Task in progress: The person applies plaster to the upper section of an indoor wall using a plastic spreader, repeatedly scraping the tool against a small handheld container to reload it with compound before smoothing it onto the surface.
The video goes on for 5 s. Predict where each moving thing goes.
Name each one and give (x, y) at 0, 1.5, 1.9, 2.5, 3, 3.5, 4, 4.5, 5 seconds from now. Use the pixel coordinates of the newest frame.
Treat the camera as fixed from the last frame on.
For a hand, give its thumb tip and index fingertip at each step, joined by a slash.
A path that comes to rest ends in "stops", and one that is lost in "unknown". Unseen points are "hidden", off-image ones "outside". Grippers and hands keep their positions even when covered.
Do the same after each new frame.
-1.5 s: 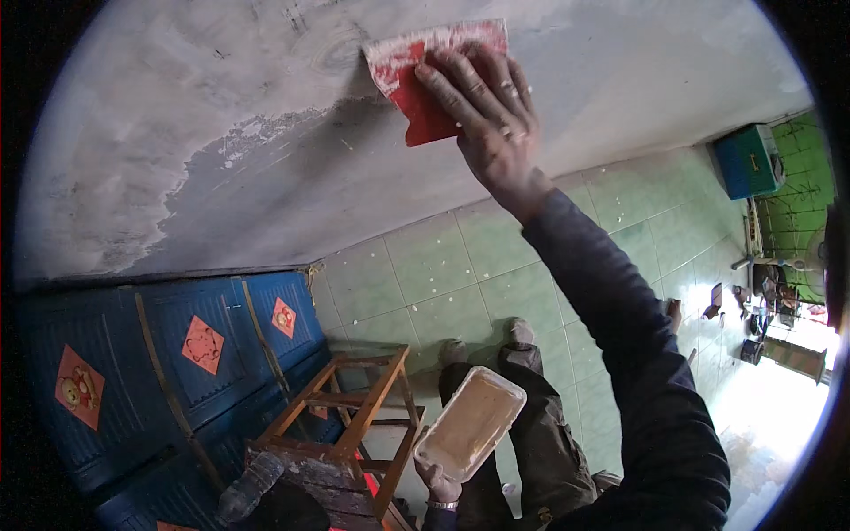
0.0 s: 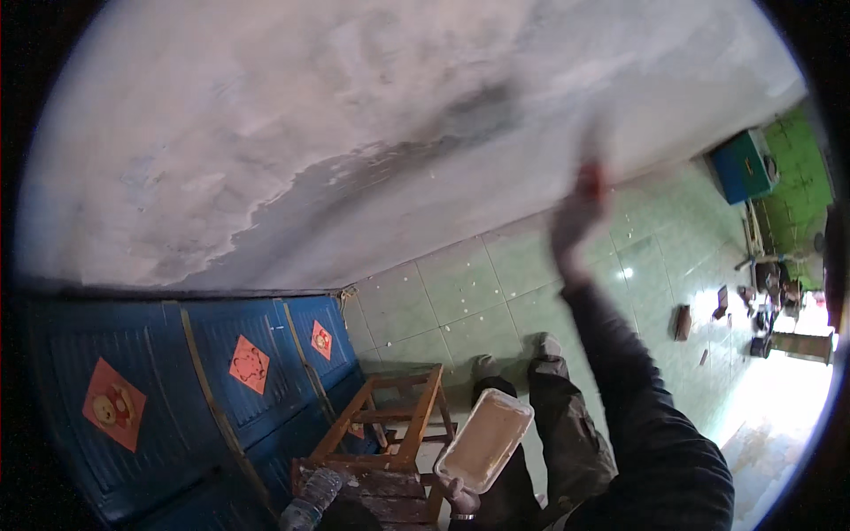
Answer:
red plastic spreader: (594, 159) (755, 117) (704, 40) (676, 42) (776, 85) (700, 54) (682, 92) (730, 22) (748, 63)
white rectangular plaster container: hidden (640, 340) (622, 336) (628, 308) (696, 252) (662, 303) (598, 334) (616, 322) (607, 325)
right hand: (590, 179)/(594, 161) (758, 123)/(753, 109) (697, 61)/(718, 36) (691, 73)/(666, 25) (763, 88)/(765, 68) (697, 82)/(701, 43) (679, 115)/(681, 85) (723, 49)/(737, 21) (745, 75)/(751, 58)

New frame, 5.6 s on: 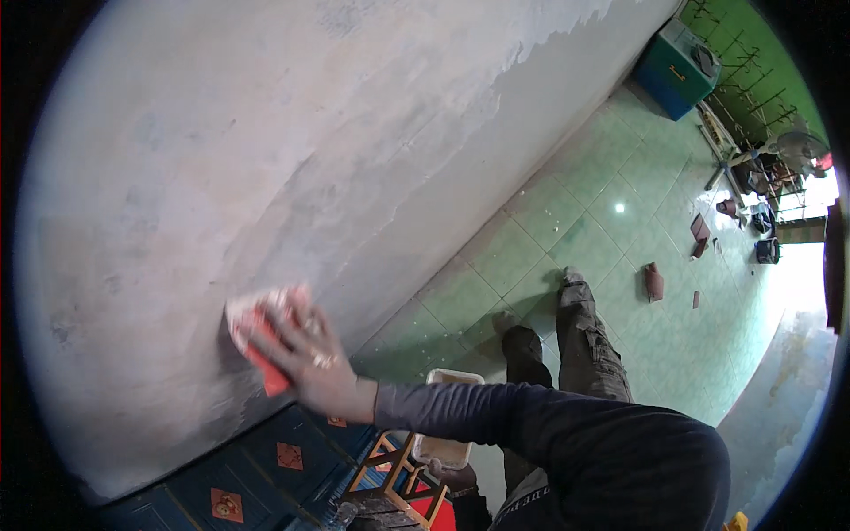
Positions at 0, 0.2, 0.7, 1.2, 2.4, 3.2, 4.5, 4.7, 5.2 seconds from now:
red plastic spreader: (268, 332) (316, 314) (488, 169) (328, 286) (324, 302) (537, 86) (450, 194) (435, 214) (338, 255)
white rectangular plaster container: (448, 419) (437, 434) (442, 420) (436, 441) (430, 444) (447, 417) (377, 438) (381, 423) (398, 433)
left hand: (450, 450)/(432, 445) (442, 455)/(424, 448) (419, 456)/(417, 434) (430, 460)/(422, 447) (425, 460)/(411, 449) (418, 456)/(417, 438) (383, 456)/(359, 443) (388, 452)/(357, 443) (402, 463)/(375, 451)
right hand: (286, 361)/(249, 317) (346, 338)/(322, 302) (477, 183)/(483, 143) (339, 316)/(317, 272) (342, 332)/(318, 295) (536, 110)/(514, 104) (384, 250)/(374, 212) (446, 243)/(437, 202) (358, 284)/(344, 242)

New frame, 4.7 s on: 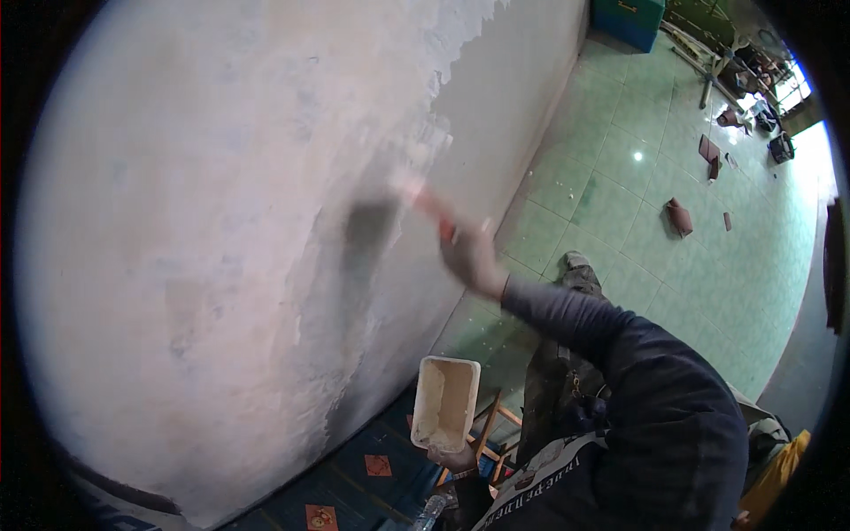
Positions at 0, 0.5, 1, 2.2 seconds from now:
red plastic spreader: (422, 202) (366, 254) (428, 154) hidden
white rectangular plaster container: (446, 404) (462, 408) (468, 403) (490, 380)
left hand: (456, 429)/(427, 426) (469, 435)/(445, 430) (457, 432)/(451, 416) (478, 418)/(458, 395)
right hand: (439, 221)/(419, 192) (388, 273)/(367, 243) (429, 194)/(421, 161) (452, 165)/(439, 133)

